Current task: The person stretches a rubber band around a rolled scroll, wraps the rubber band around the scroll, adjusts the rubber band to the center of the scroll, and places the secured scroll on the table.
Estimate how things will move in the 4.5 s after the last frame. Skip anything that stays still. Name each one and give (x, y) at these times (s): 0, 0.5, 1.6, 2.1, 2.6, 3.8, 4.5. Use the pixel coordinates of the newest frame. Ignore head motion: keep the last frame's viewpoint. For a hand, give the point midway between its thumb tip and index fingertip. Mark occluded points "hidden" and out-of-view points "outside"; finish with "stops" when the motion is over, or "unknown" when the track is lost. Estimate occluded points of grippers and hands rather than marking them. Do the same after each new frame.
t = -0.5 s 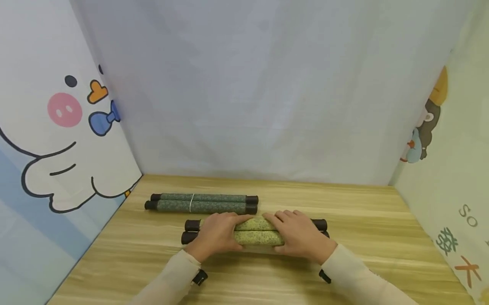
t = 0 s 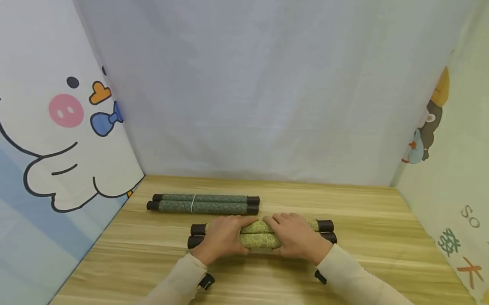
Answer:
yellow-green patterned scroll: (262, 234) (266, 238) (267, 240) (272, 239) (273, 240) (279, 242) hidden
left hand: (250, 229) (254, 232) (252, 232) (255, 234) (257, 235) (260, 238) unknown
right hand: (265, 230) (267, 235) (268, 234) (267, 237) (271, 240) (267, 240) unknown

